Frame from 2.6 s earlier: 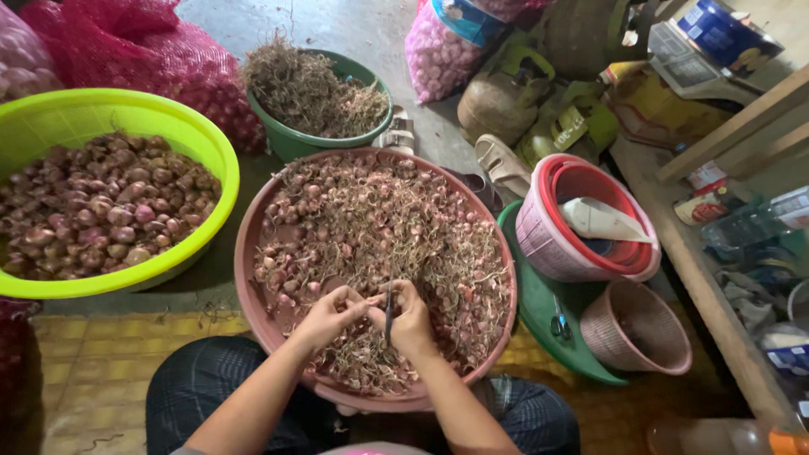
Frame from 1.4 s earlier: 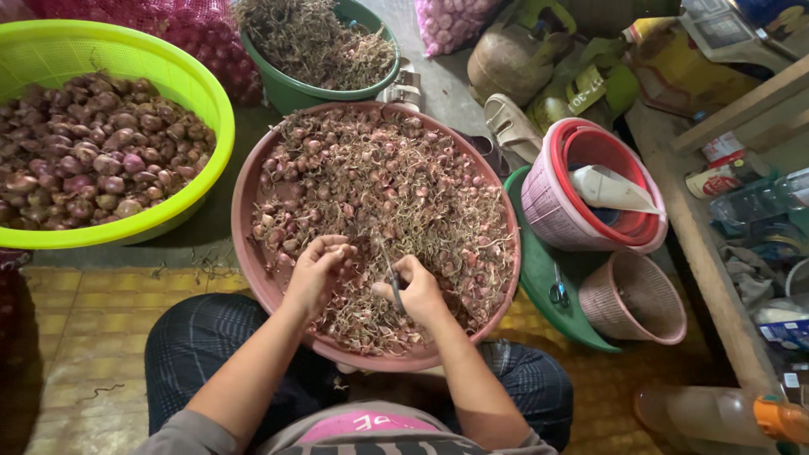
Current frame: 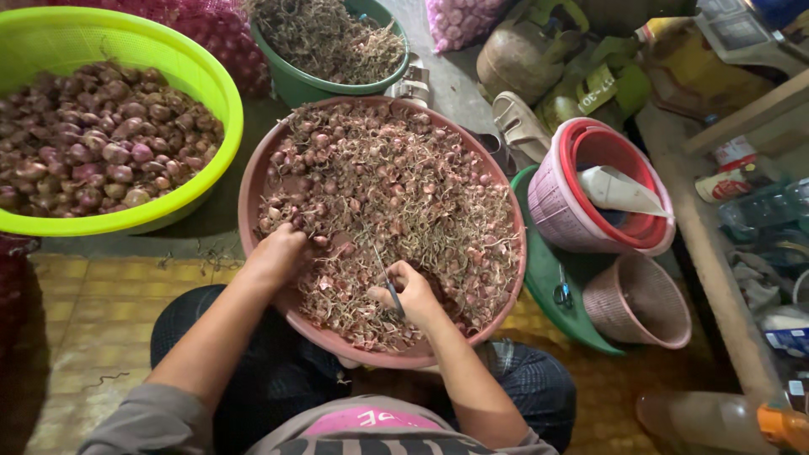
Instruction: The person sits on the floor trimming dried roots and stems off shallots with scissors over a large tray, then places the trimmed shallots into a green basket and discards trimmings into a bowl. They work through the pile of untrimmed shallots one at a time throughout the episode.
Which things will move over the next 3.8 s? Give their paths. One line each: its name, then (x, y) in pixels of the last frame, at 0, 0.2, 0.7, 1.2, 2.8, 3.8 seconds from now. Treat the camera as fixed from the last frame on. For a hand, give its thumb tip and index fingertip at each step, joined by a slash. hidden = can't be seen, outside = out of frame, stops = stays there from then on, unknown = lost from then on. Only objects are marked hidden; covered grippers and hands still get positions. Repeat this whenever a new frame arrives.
black-handled scissors: (389, 286) (383, 277) (398, 267) (383, 291) (394, 281) (382, 284)
small reddish shallot: hidden (329, 247) (355, 259) (352, 267) hidden hidden
left hand: (310, 246)/(310, 244) (327, 236)/(330, 245) (354, 264)/(362, 258) (351, 264)/(356, 266) (311, 223)/(313, 225) (350, 255)/(351, 253)
right hand: (368, 291)/(381, 278) (363, 286)/(378, 268) (379, 270)/(396, 249) (372, 308)/(386, 287) (371, 281)/(390, 269) (370, 292)/(389, 279)

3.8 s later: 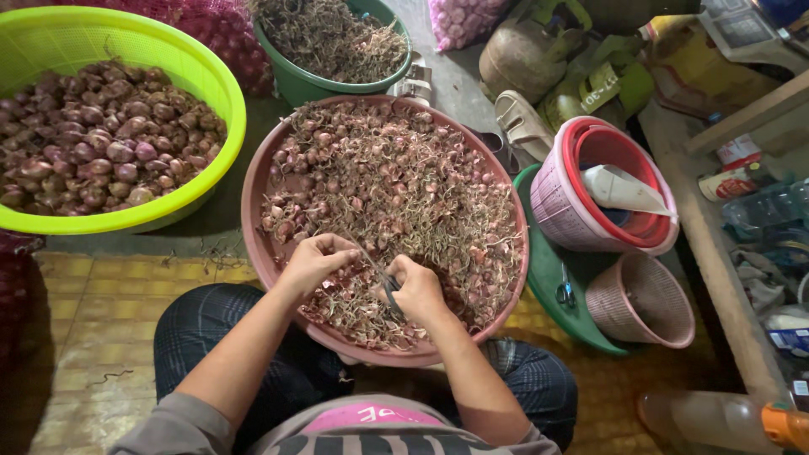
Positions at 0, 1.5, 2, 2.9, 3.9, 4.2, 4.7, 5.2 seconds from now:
black-handled scissors: (384, 283) (405, 264) (421, 263) (400, 279) (394, 264) (383, 282) (383, 282) (396, 284)
small reddish shallot: (353, 254) (372, 266) (359, 263) hidden hidden hidden hidden hidden
small reddish shallot: hidden hidden hidden hidden (366, 260) (361, 260) (357, 259) (351, 249)
left hand: (352, 254)/(353, 252) (377, 272)/(372, 256) (356, 255)/(360, 251) (236, 181)/(210, 160) (362, 264)/(360, 252) (358, 261)/(356, 251) (355, 262)/(355, 253) (342, 250)/(346, 239)
right hand: (372, 291)/(392, 278) (384, 267)/(395, 246) (400, 266)/(416, 247) (381, 284)/(399, 275) (374, 267)/(393, 246) (370, 301)/(391, 276) (372, 297)/(389, 284) (377, 295)/(398, 279)

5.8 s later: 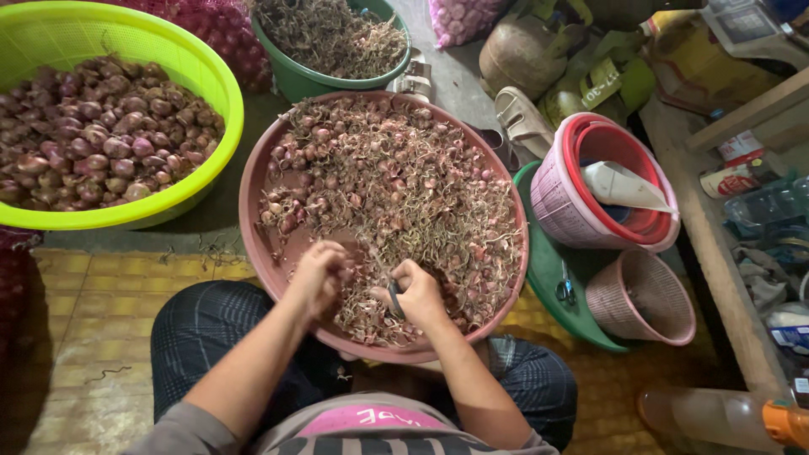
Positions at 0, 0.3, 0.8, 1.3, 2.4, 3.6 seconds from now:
black-handled scissors: (391, 286) (388, 281) (382, 256) (385, 267) (385, 284) (408, 265)
small reddish shallot: hidden hidden (350, 252) (369, 257) (361, 262) (369, 270)
left hand: (342, 249)/(343, 243) (291, 212)/(295, 208) (342, 246)/(350, 250) (356, 258)/(360, 255) (359, 262)/(356, 260) (376, 279)/(372, 267)
right hand: (374, 293)/(393, 282) (369, 288)/(389, 277) (359, 260)/(376, 237) (368, 269)/(383, 244) (368, 300)/(391, 271) (381, 271)/(393, 250)

